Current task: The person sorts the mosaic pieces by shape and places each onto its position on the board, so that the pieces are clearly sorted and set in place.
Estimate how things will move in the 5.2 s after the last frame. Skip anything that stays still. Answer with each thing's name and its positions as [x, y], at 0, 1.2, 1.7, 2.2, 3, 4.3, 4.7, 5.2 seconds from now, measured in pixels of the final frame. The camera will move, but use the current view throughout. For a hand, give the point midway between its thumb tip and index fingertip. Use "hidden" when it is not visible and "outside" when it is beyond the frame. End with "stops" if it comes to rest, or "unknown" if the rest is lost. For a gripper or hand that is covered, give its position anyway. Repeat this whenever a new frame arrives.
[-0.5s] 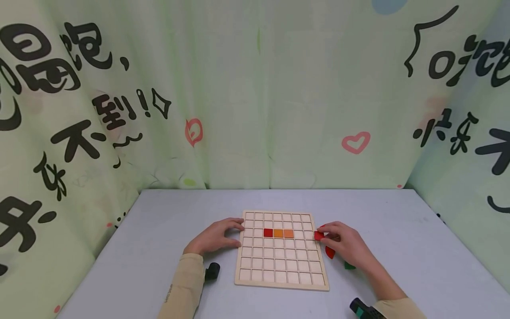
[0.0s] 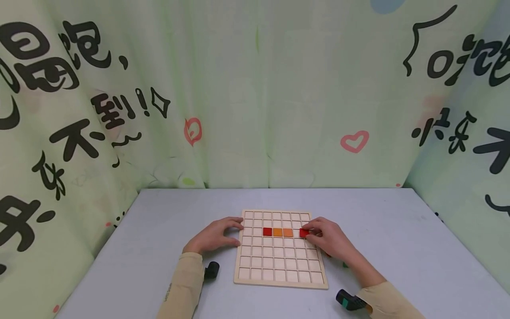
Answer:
right hand: [311, 231] [305, 230] [304, 230] [303, 230] [311, 228] [348, 249] [349, 257] [349, 257]

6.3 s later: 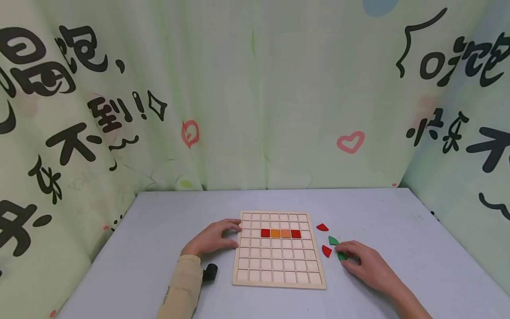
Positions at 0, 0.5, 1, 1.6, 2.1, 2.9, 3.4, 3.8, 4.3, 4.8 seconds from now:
green quarter-circle tile: [342, 256] [341, 255] [336, 250] [293, 232] [275, 238] [268, 243] stops
right hand: [342, 254] [344, 254] [339, 247] [299, 231] [281, 237] [272, 243] stops

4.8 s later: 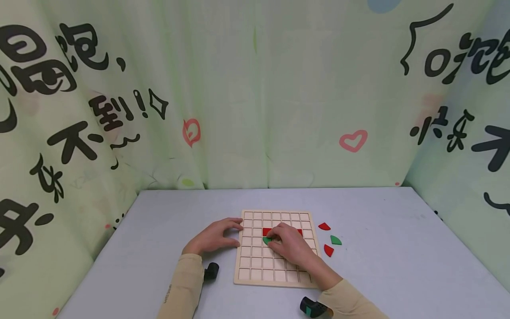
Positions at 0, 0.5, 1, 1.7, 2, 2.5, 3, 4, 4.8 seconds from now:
green quarter-circle tile: [335, 240] [335, 240] [335, 240] [335, 240] [335, 240] [335, 240] [335, 240] [348, 241] [341, 243]
right hand: [274, 239] [274, 239] [286, 232] [325, 231] [340, 231] [345, 233] [341, 237] [344, 238] [344, 240]

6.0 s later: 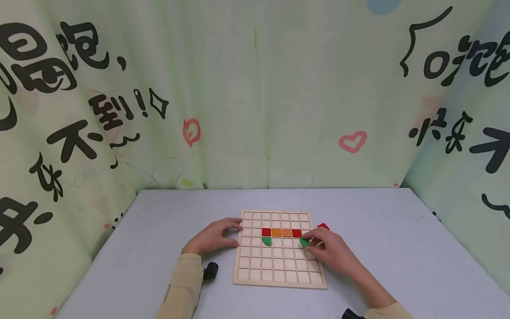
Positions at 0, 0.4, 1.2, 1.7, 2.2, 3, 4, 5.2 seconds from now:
green quarter-circle tile: [304, 243] [286, 242] [277, 241] stops
right hand: [311, 241] [292, 242] [281, 241] [283, 239] [283, 239] [284, 239] [307, 227] [332, 236]

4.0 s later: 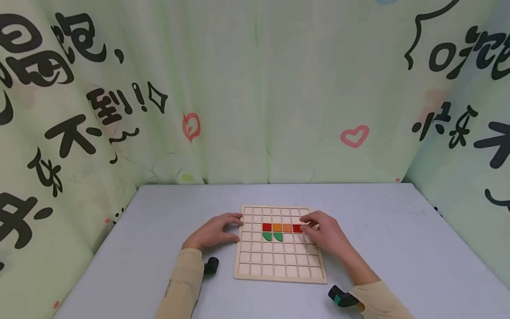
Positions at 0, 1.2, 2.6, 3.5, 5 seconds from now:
red quarter-circle tile: [328, 246] [328, 246] [329, 238] [328, 237] [299, 238]
right hand: [307, 222] [333, 231] [332, 239] [332, 236] [305, 236]

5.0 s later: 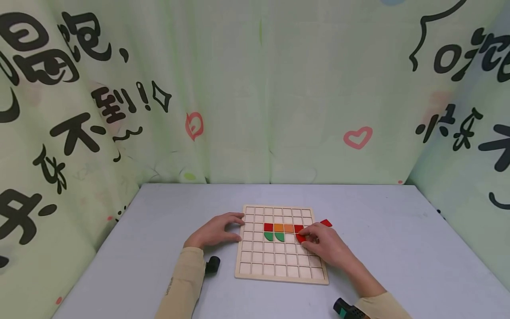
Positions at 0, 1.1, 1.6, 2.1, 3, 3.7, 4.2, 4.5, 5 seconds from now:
red quarter-circle tile: [300, 238] [290, 237] stops
right hand: [306, 237] [295, 236] [294, 236] [295, 235] [297, 236] [304, 229] [329, 220] [340, 221] [340, 222]

